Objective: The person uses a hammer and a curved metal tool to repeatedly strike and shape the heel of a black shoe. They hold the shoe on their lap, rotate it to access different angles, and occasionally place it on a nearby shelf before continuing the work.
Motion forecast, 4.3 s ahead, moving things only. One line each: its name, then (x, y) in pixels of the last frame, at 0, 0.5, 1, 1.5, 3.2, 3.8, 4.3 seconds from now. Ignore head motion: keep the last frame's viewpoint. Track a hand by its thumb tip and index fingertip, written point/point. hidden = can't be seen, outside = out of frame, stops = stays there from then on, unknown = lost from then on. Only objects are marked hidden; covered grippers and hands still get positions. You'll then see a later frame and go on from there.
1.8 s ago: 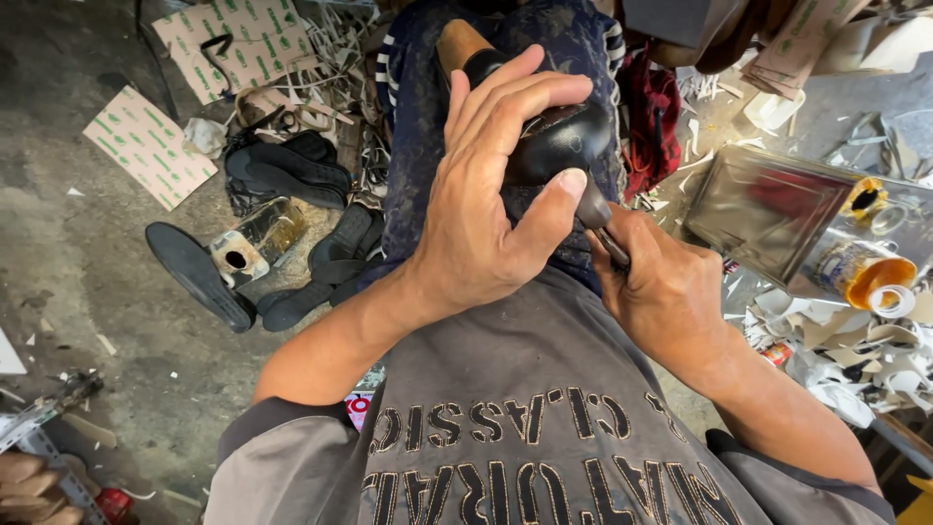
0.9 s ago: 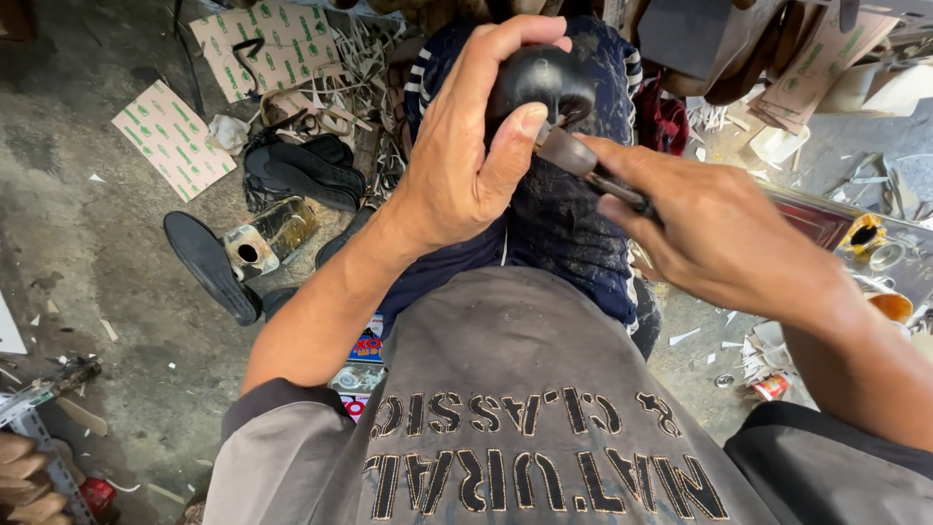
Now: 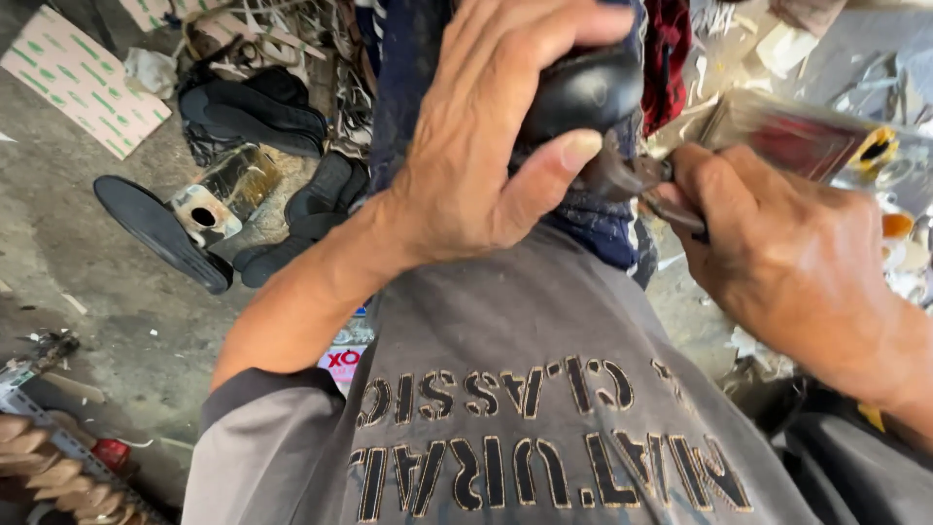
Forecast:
black leather shoe on wooden last: (576, 90) (505, 43) (491, 14) (520, 89) (515, 19) (510, 30) (511, 1)
metal lasting pincers: (653, 190) (597, 103) (575, 131) (582, 193) (571, 199) stops
cobbler's hammer: hidden hidden hidden hidden (901, 40) (886, 3) (847, 2)
left hand: (580, 130)/(608, 21) (498, 84)/outside (484, 68)/outside (565, 149)/(587, 54) (598, 52)/outside (571, 59)/outside (580, 43)/outside
right hand: (673, 172)/(688, 156) (622, 147)/(589, 95) (603, 140)/(596, 122) (587, 225)/(586, 188) (841, 109)/(838, 78) (848, 77)/(812, 27) (805, 66)/(811, 12)

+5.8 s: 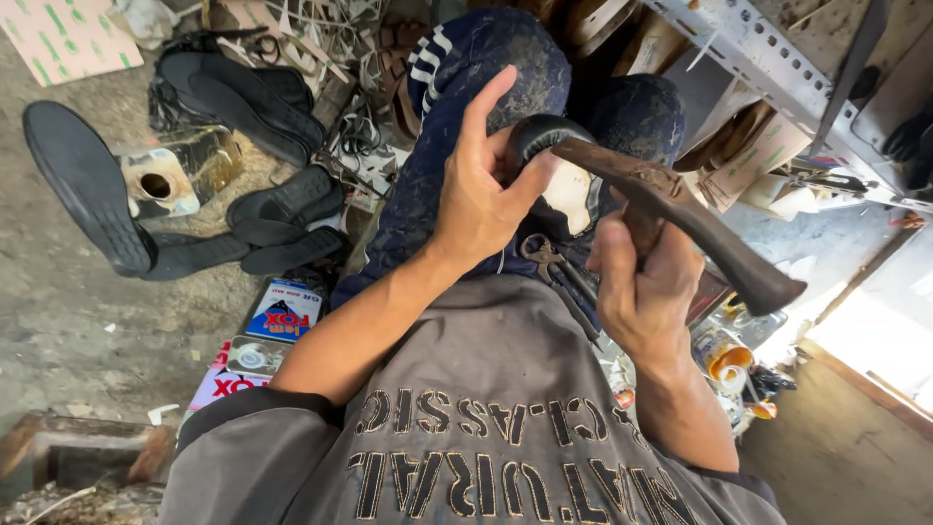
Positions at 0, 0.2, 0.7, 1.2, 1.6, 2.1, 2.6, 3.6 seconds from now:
black leather shoe on wooden last: (554, 178) (547, 174) (546, 178) (544, 186) (552, 181) (546, 181) (530, 177) (547, 167)
cobbler's hammer: (659, 197) (673, 243) (687, 228) (639, 185) (649, 166) (703, 215) (592, 195) (698, 168)
left hand: (555, 157)/(511, 74) (550, 156)/(505, 71) (546, 158)/(499, 73) (537, 148)/(490, 64) (546, 151)/(492, 66) (542, 152)/(493, 70) (532, 145)/(493, 62) (557, 156)/(535, 93)
right hand: (623, 222)/(615, 197) (605, 235)/(608, 233) (640, 228)/(632, 211) (598, 206)/(595, 202) (599, 215)/(616, 164) (675, 208)/(681, 205) (569, 190)/(587, 166) (545, 188)/(546, 168)

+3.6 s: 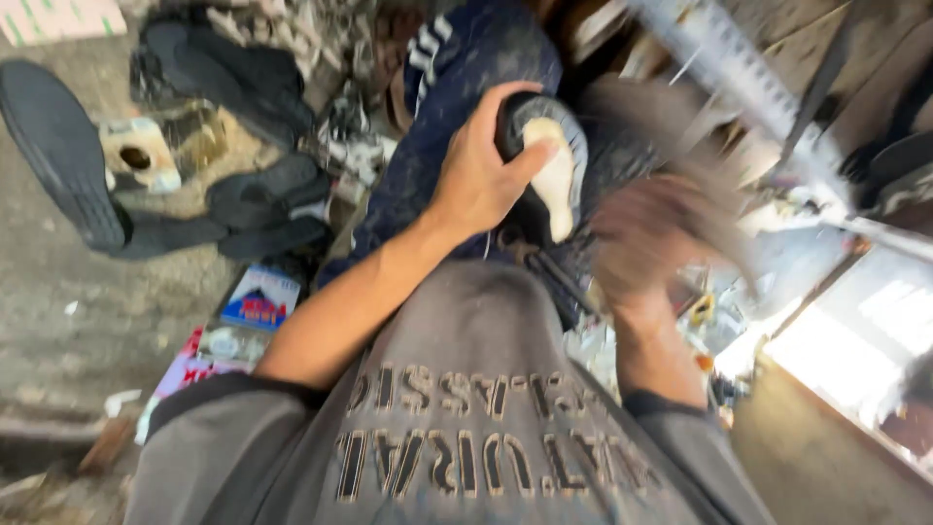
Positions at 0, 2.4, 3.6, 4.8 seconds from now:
black leather shoe on wooden last: (544, 163) (577, 203) (516, 161) (571, 180)
metal lasting pincers: (551, 271) (551, 271) (599, 261) (610, 263)
left hand: (553, 153)/(537, 91) (615, 314)/(646, 251) (496, 127)/(549, 134) (586, 185)/(586, 109)

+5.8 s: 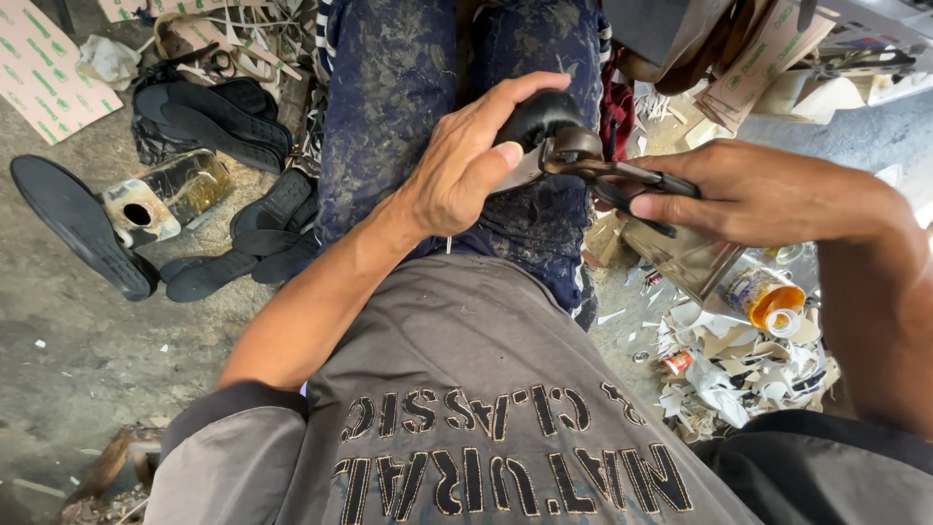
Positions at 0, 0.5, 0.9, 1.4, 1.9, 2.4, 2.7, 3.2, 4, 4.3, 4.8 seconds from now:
black leather shoe on wooden last: (534, 134) (532, 128) (554, 130) (555, 154) (513, 115) (517, 114) (521, 113) (537, 113) (513, 109) (525, 124) (523, 121)
metal lasting pincers: (609, 172) (625, 173) (628, 182) (642, 214) (603, 215) (593, 157) (605, 143) (613, 175) (582, 177) (612, 194) (606, 185)
left hand: (512, 150)/(560, 82) (508, 138)/(551, 71) (534, 149)/(576, 73) (564, 180)/(588, 103) (523, 125)/(520, 36) (511, 126)/(535, 66) (509, 133)/(546, 70) (527, 132)/(559, 70) (503, 125)/(534, 71) (520, 134)/(556, 83) (527, 129)/(549, 83)
right hand: (640, 214)/(609, 196) (675, 220)/(671, 217) (673, 213)/(653, 158) (710, 240)/(699, 198) (625, 253)/(621, 222) (628, 203)/(600, 180) (660, 190)/(640, 183) (652, 228)/(648, 232) (592, 210)/(609, 201) (644, 234)/(629, 190) (654, 210)/(653, 176)

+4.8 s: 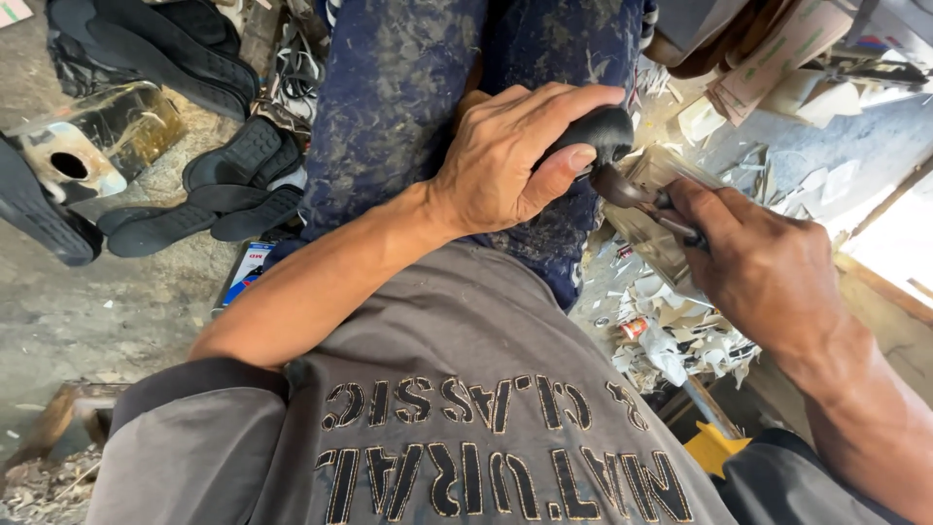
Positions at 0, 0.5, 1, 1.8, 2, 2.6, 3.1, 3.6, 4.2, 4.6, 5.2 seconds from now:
black leather shoe on wooden last: (580, 136) (564, 149) (561, 134) (571, 131) (554, 165) (529, 175) (524, 190) (539, 183) (510, 182) (510, 170) (507, 179)
metal lasting pincers: (649, 207) (616, 220) (614, 198) (594, 212) (580, 247) (531, 267) (575, 257) stops
cobbler's hammer: hidden hidden hidden hidden hidden hidden hidden (852, 198) (674, 218) (738, 233) (668, 211)
left hand: (587, 150)/(613, 94) (581, 168)/(609, 116) (565, 140)/(602, 95) (580, 143)/(607, 104) (564, 188)/(595, 143) (556, 207)/(576, 161) (574, 232)/(581, 174) (602, 215)/(588, 118) (596, 216)/(578, 104) (599, 211)/(586, 96) (600, 208)/(582, 90)
right hand: (681, 226)/(686, 191) (635, 255)/(648, 227) (624, 245)/(596, 202) (582, 234)/(588, 224) (571, 271)/(577, 257) (570, 290)/(560, 245) outside/(821, 7) (746, 266)/(721, 266) (662, 249)/(695, 206) (656, 255)/(689, 228) (655, 229)/(682, 213)

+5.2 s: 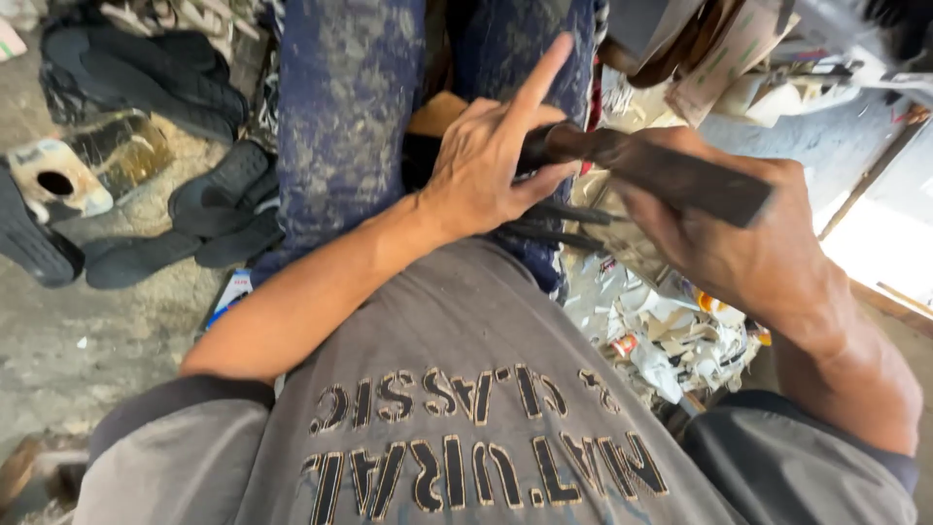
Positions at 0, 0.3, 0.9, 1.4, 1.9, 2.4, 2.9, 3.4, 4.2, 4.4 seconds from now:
black leather shoe on wooden last: (493, 146) (516, 136) (517, 83) (522, 43) (511, 32) (517, 35) (516, 33) (498, 102) (478, 115) (471, 125)
cobbler's hammer: (641, 160) (735, 119) (754, 129) (655, 98) (681, 76) (663, 55) (646, 63) (679, 99) (810, 165) (659, 97)
left hand: (580, 169)/(554, 54) (579, 157)/(549, 45) (544, 74)/outside (548, 39)/outside (545, 20)/outside (542, 25)/outside (541, 18)/outside (614, 50)/outside (559, 116)/(540, 26) (563, 122)/(543, 27)
right hand: (631, 179)/(655, 162) (676, 153)/(680, 204) (735, 141)/(729, 100) (595, 115)/(596, 96) (596, 90)/(590, 80) (604, 82)/(590, 91) (592, 85)/(584, 90) (661, 123)/(671, 111) (757, 140)/(755, 151) (648, 112)/(642, 111)

